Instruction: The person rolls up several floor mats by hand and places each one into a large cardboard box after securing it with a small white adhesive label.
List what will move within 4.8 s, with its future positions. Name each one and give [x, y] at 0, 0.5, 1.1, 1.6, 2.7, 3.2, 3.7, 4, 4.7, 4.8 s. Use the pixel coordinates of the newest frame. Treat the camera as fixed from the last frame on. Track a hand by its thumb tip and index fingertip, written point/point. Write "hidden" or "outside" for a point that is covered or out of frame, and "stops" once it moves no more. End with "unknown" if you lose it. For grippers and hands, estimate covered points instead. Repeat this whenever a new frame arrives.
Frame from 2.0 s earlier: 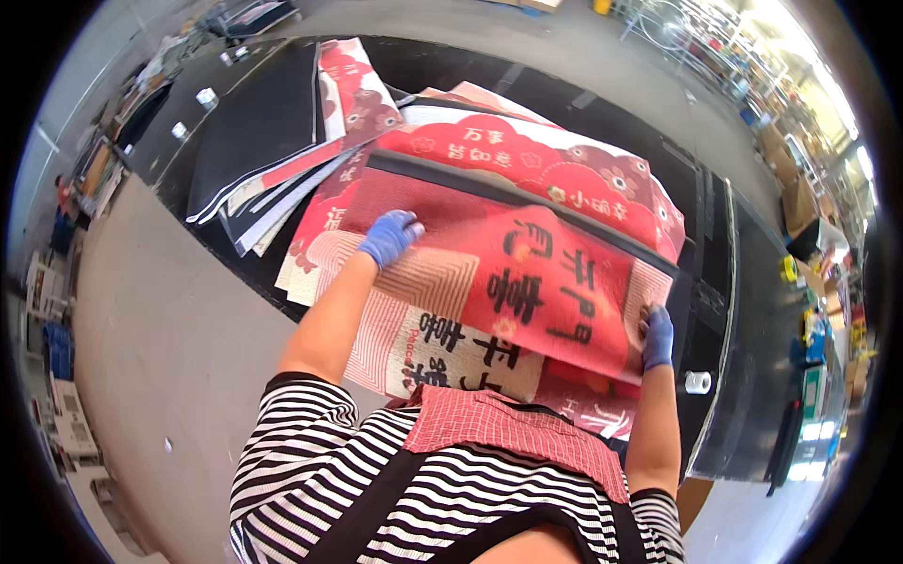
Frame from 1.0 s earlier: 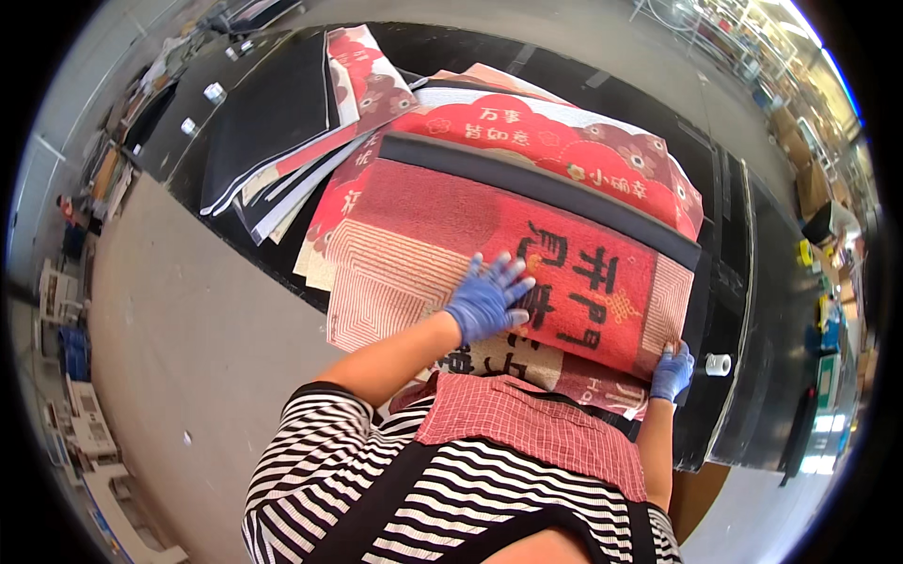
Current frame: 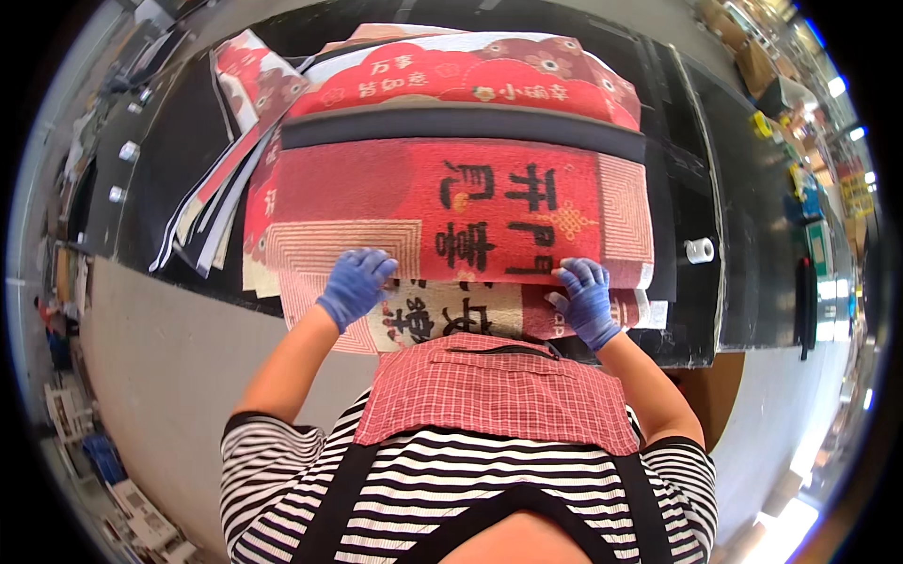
red mat with black Chinese characters: [463, 233] [430, 222] [424, 215] [466, 215] [481, 201] [494, 185] [449, 178] [450, 212] [485, 212] [485, 234]
left hand: [390, 288]/[390, 263] [383, 220]/[374, 216] [378, 223]/[374, 221] [340, 212]/[331, 205] [334, 133]/[328, 138] [338, 154]/[331, 141] [395, 157]/[382, 113] [386, 207]/[376, 178] [375, 208]/[366, 178] [364, 240]/[364, 212]
right hand: [553, 296]/[559, 271] [563, 232]/[567, 206] [570, 223]/[574, 219] [596, 220]/[610, 221] [592, 148]/[600, 149] [580, 160]/[597, 154] [569, 158]/[582, 127] [578, 209]/[592, 184] [558, 213]/[572, 188] [555, 235]/[564, 207]

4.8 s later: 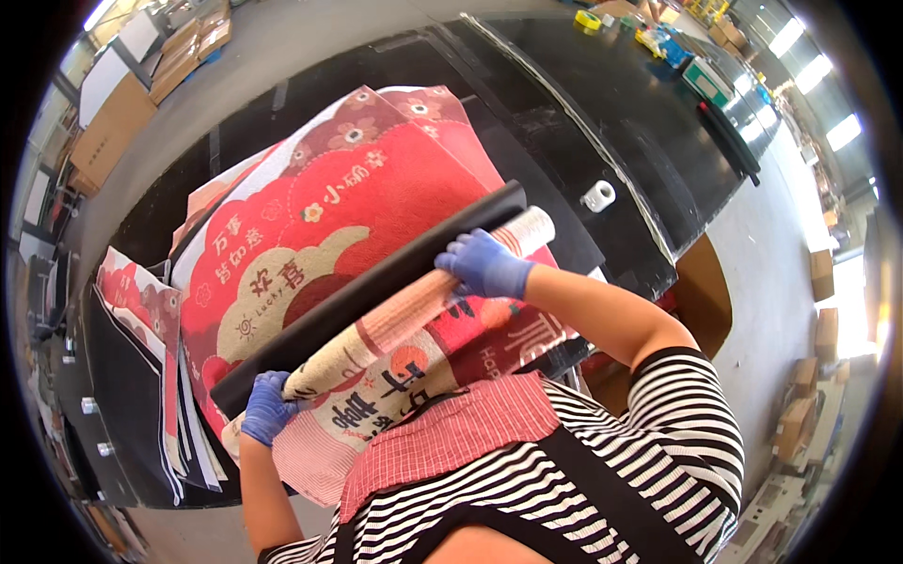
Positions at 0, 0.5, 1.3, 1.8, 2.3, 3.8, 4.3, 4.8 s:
red mat with black Chinese characters: [395, 338] [382, 310] [380, 331] [244, 162] [361, 295] [393, 261] [391, 324] [373, 342]
small white tape roll: [598, 196] [598, 196] [598, 196] [598, 196] [598, 196] [598, 196] [577, 199] [513, 200]
left hand: [308, 402]/[292, 378] [290, 377]/[259, 326] [299, 405]/[257, 355] [81, 230]/[51, 196] [299, 412]/[285, 381] [361, 329]/[329, 275] [399, 356]/[364, 305] [399, 359]/[360, 306]
right hand: [454, 299]/[446, 268] [444, 272]/[416, 222] [468, 289]/[437, 235] outside [486, 284]/[465, 266] [433, 260]/[405, 231] [605, 186]/[603, 183] [490, 214]/[485, 212]

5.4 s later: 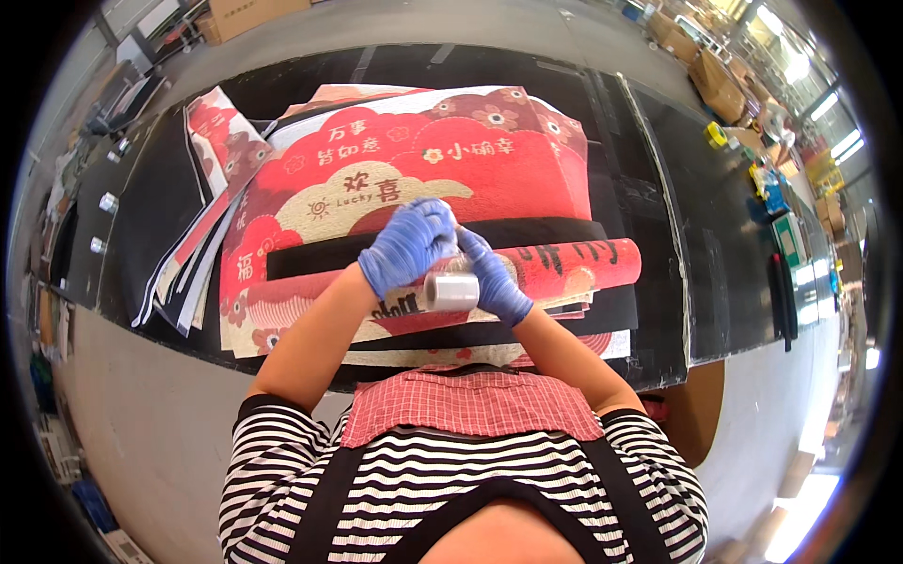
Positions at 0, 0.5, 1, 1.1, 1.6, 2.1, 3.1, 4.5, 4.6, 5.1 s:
red mat with black Chinese characters: [466, 265] [501, 255] [444, 198] [434, 183] [451, 160] [477, 208] [479, 246] [503, 199] [512, 229] [645, 389]
small white tape roll: [451, 292] [463, 259] [454, 233] [458, 180] [462, 230] [435, 209] [469, 289] [649, 298] stops
left hand: [450, 246]/[448, 238] [426, 243]/[434, 230] [424, 204]/[407, 149] [435, 202]/[418, 163] [424, 178]/[423, 147] [424, 253]/[404, 206] [439, 265]/[431, 223] [454, 226]/[467, 188] [467, 257]/[480, 224] [585, 341]/[567, 335]
right hand: [454, 249]/[452, 229] [452, 259]/[454, 222] [460, 209]/[441, 210] [456, 176]/[446, 163] [457, 222]/[444, 214] [431, 211]/[427, 199] [462, 278]/[449, 267] [648, 299]/[642, 307] [644, 302]/[638, 311] [664, 409]/[657, 378]

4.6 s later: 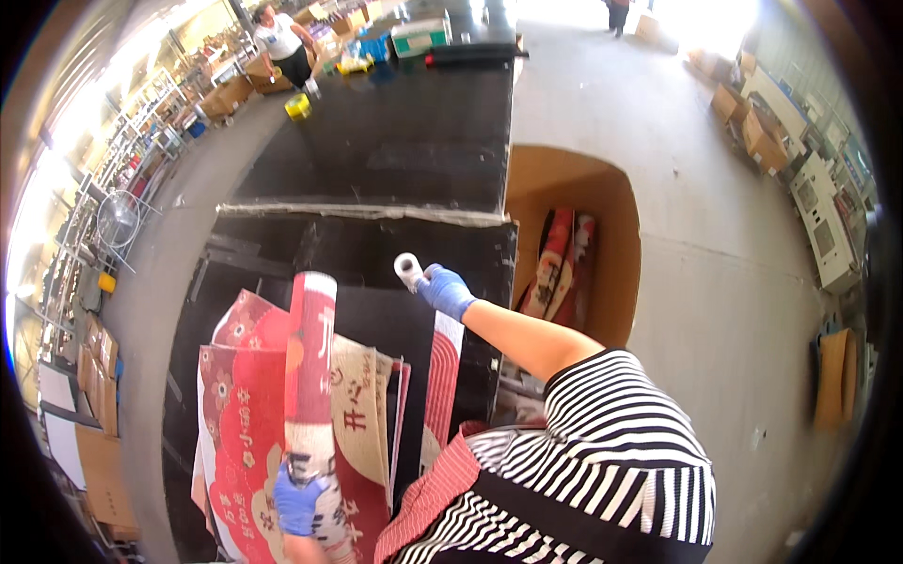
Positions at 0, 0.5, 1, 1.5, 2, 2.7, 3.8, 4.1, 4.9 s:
red mat with black Chinese characters: [310, 430] [494, 325] [570, 256] [542, 253] hidden hidden hidden hidden hidden
red floral mat with black backing: [268, 437] [268, 437] [268, 437] [268, 437] [320, 481] [311, 480] [258, 495] [204, 361] [328, 438]
left hand: [328, 479]/[303, 457] [411, 410]/[417, 402] [548, 333]/[519, 309] [430, 471]/[414, 463] [396, 524]/[369, 521] [401, 515]/[364, 517] outside outside [305, 545]/[308, 547]
right hand: [415, 279]/[426, 282] [516, 318]/[481, 313] [582, 215]/[558, 223] [488, 285]/[481, 282] [310, 354]/[315, 350] [309, 373]/[305, 368] [121, 225]/[89, 254] unknown

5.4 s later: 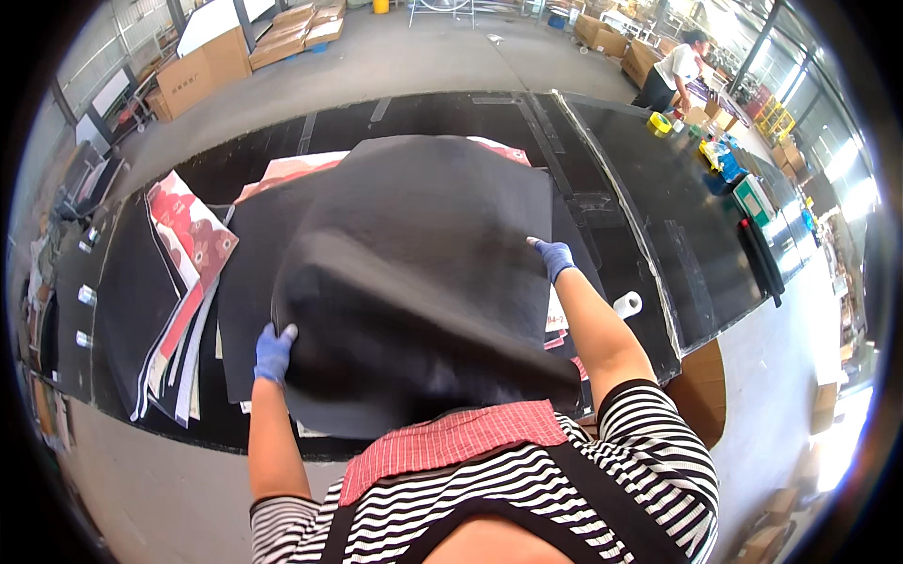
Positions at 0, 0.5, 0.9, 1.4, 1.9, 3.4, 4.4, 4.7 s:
red floral mat with black backing: [416, 282] [419, 247] [436, 266] [422, 300] [399, 326] [416, 302] [428, 294] [423, 296]
left hand: [298, 324]/[279, 319] [305, 327]/[289, 322] [291, 300]/[289, 307] [286, 327]/[274, 322] [314, 415]/[311, 420] [291, 364]/[285, 360] [431, 365]/[422, 332] [362, 369]/[336, 342]
right hand: [530, 236]/[550, 248] [507, 135]/[523, 127] [564, 300]/[569, 305] [552, 351]/[567, 347] [578, 329]/[565, 322] [550, 316]/[560, 317] [454, 355]/[455, 321] [510, 346]/[522, 314]

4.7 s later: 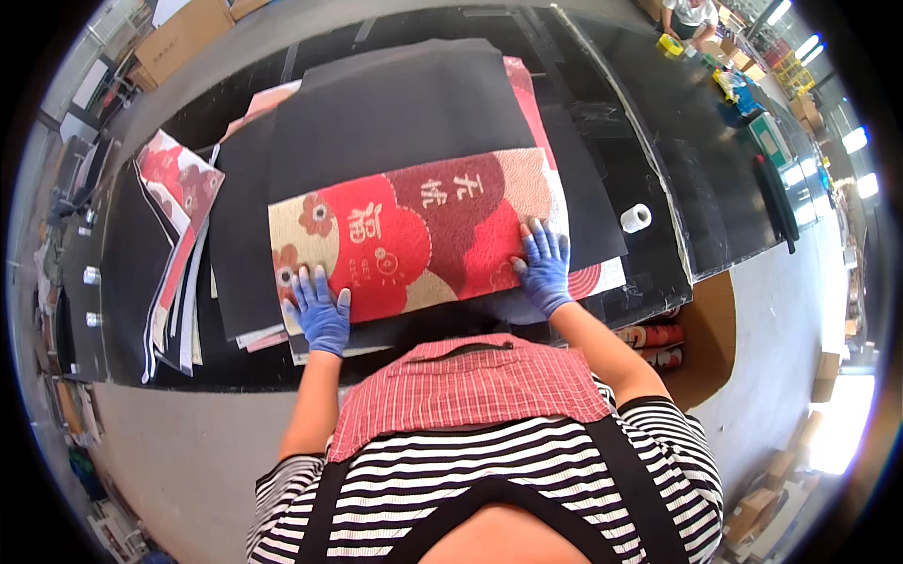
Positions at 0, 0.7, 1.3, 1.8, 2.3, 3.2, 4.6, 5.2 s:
red floral mat with black backing: [409, 204] [412, 217] [411, 220] [409, 207] [395, 198] [402, 134] [442, 210] [419, 233]
small white tape roll: [635, 219] [635, 219] [635, 219] [635, 219] [635, 219] [635, 219] [635, 219] [647, 201]
left hand: [353, 288]/[324, 263] [352, 310]/[353, 294] [351, 305]/[338, 274] [330, 251]/[318, 242] [330, 202]/[326, 196] [378, 164]/[368, 127] [410, 249]/[394, 211] [430, 254]/[403, 213]
right hand: [506, 257]/[518, 222] [514, 272]/[511, 263] [516, 266]/[510, 241] [500, 218]/[505, 205] [482, 166]/[495, 167] [422, 146]/[423, 106] [510, 198]/[507, 166] [646, 199]/[640, 202]

